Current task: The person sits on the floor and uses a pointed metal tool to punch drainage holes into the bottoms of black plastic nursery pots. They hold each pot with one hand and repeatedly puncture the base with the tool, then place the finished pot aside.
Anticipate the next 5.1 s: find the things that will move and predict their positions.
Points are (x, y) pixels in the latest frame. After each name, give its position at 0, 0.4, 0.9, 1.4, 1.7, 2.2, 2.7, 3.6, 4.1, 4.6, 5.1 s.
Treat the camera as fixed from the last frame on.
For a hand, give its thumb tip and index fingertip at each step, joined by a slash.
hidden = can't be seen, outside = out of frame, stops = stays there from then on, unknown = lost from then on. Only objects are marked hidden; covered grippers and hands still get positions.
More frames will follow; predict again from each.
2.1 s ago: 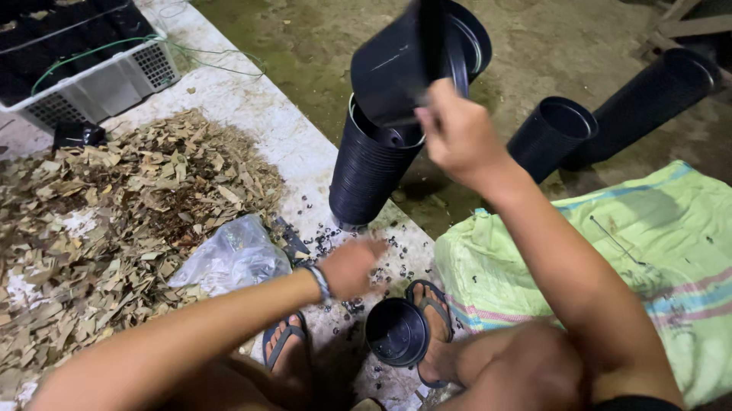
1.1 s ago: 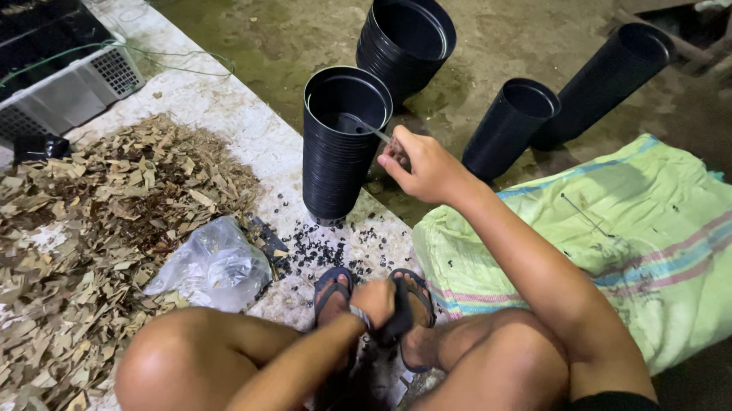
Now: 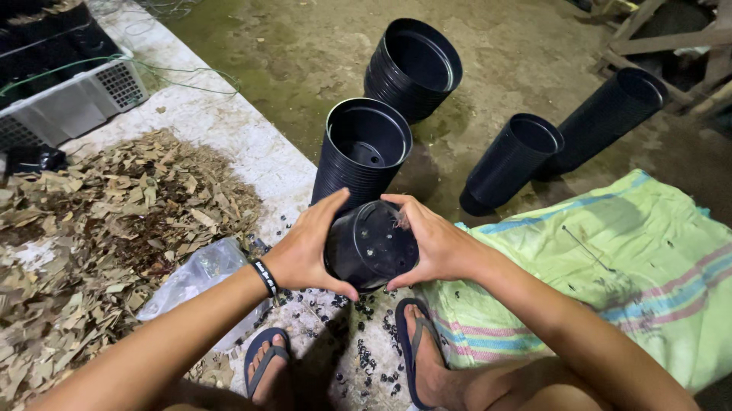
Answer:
small pointed knife: (400, 217) (389, 208) (388, 217) (387, 217) (396, 211) (388, 210) (394, 205) (384, 206) stops
black plastic nursery pot: (371, 244) (354, 244) (352, 243) (355, 246) (353, 239) (350, 230) (351, 228) (355, 234) (348, 230) (332, 219) (332, 220)
left hand: (353, 299)/(341, 192) (342, 292)/(342, 195) (341, 296)/(337, 191) (343, 298)/(345, 201) (343, 287)/(338, 196) (347, 278)/(332, 192) (341, 273)/(335, 189) (350, 277)/(345, 194) (343, 275)/(346, 194) (333, 242)/(358, 203) (327, 270)/(350, 201)
right hand: (392, 291)/(385, 197) (398, 220)/(406, 214) (397, 227)/(399, 215) (397, 223)/(403, 215) (406, 216)/(415, 211) (398, 216)/(393, 214) (403, 211)/(417, 210) (391, 215)/(407, 209) (384, 212)/(407, 211) (384, 212)/(400, 233) (390, 217)/(398, 213)

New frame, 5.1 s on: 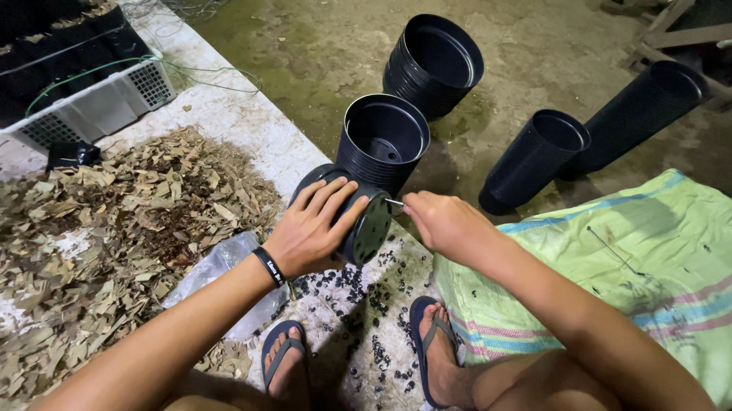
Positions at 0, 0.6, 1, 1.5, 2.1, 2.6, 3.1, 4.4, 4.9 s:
small pointed knife: (397, 203) (397, 207) (391, 200) (394, 199) (404, 204) (403, 222) (386, 223) (384, 218) (385, 228)
black plastic nursery pot: (345, 215) (341, 201) (339, 199) (344, 198) (346, 215) (346, 210) (347, 210) (332, 204) (325, 195)
left hand: (340, 265)/(364, 196) (341, 231)/(367, 195) (340, 220)/(360, 186) (347, 225)/(370, 198) (343, 260)/(339, 181) (346, 256)/(325, 167) (348, 256)/(330, 169) (334, 248)/(333, 171) (333, 242)/(331, 172)
right hand: (405, 212)/(412, 209) (400, 204)/(396, 224) (398, 212)/(398, 199) (405, 200)/(401, 222) (420, 205)/(416, 229) (414, 234)/(412, 218) (417, 232)/(397, 210) (395, 223)/(399, 220) (391, 224)/(390, 244)

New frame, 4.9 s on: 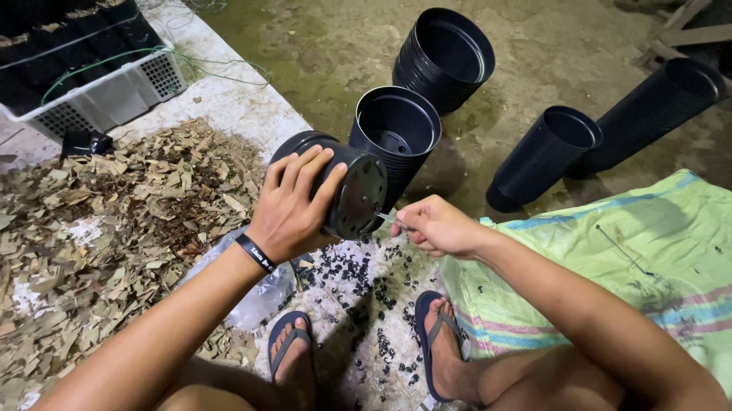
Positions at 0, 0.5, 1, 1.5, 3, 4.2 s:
small pointed knife: (393, 220) (389, 219) (397, 210) (395, 207) (370, 225) (364, 229)
black plastic nursery pot: (335, 186) (335, 190) (340, 185) (354, 203) (354, 237) (332, 187)
left hand: (341, 233)/(342, 162) (343, 231)/(351, 172) (339, 207)/(359, 173) (353, 251)/(338, 160) (356, 277)/(359, 185) (336, 225)/(352, 163)
right hand: (399, 217)/(397, 237) (404, 230)/(408, 225) (406, 207)/(407, 232) (413, 223)/(410, 213) (396, 234)/(376, 207) (369, 228)/(368, 247)

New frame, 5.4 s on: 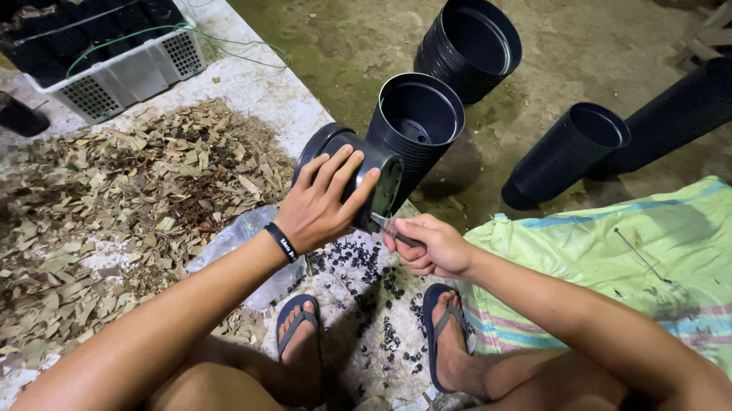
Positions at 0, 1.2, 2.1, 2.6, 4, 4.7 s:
small pointed knife: (391, 227) (399, 212) (391, 209) (385, 208) (404, 205) (402, 210)
black plastic nursery pot: (351, 177) (371, 208) (367, 206) (349, 188) (371, 199) (373, 204)
left hand: (349, 202)/(373, 169) (370, 254)/(363, 162) (369, 247)/(364, 161) (353, 225)/(366, 155) (373, 239)/(367, 156) (372, 249)/(374, 163)
right hand: (398, 220)/(394, 248) (407, 227)/(407, 214) (421, 222)/(406, 198) (400, 228)/(405, 218) (400, 222)/(404, 222) (428, 218)/(419, 200)

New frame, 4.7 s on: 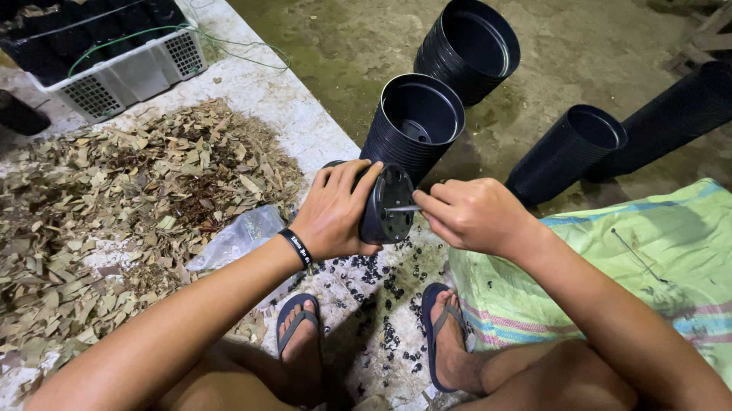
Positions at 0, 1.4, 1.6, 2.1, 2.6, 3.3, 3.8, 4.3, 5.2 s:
small pointed knife: (404, 209) (445, 176) (456, 153) (445, 127) (529, 167) (573, 277) stops
black plastic nursery pot: (375, 203) (376, 183) (382, 169) (445, 93) (444, 102) (444, 102) hidden hidden hidden
tall stack of black pots: (411, 135) (411, 135) (411, 135) (411, 135) (411, 135) (411, 135) (487, 77) (493, 67) (474, 40)
left hand: (374, 247)/(377, 162) (381, 236)/(349, 135) (390, 230)/(339, 119) (393, 199)/(365, 143) (389, 263)/(394, 233) (375, 191)/(368, 179) (480, 135)/(490, 96) (471, 113)/(470, 116) (474, 59)/(468, 42)
right hand: (430, 217)/(421, 199) (433, 190)/(440, 197) (441, 177)/(440, 168) (446, 134)/(442, 115) (540, 183)/(551, 182) (522, 229)/(533, 210) (416, 212)/(454, 177) (437, 160)/(466, 142) (491, 105)/(498, 95)

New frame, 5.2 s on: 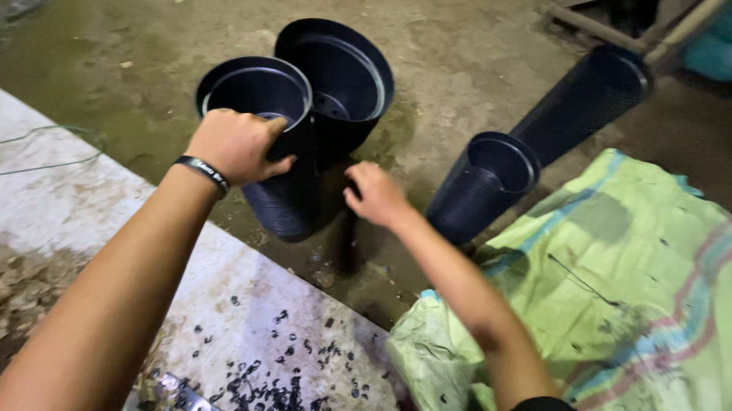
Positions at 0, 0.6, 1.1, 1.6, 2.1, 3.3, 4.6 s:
small pointed knife: (517, 377) (517, 377) (517, 377) hidden hidden (485, 348) outside
tall stack of black pots: (268, 151) (138, 378) stops
short stack of narrow black pots: (480, 188) (450, 182) (399, 211) (328, 375) outside outside outside
left hand: (289, 165)/(269, 138) (287, 155)/(274, 106) (344, 300)/(312, 240) outside/(261, 371) outside outside outside
right hand: (348, 192)/(352, 175) (436, 191)/(450, 173) (405, 237)/(416, 214) (369, 408)/(355, 389) outside (491, 399)/(495, 389) outside

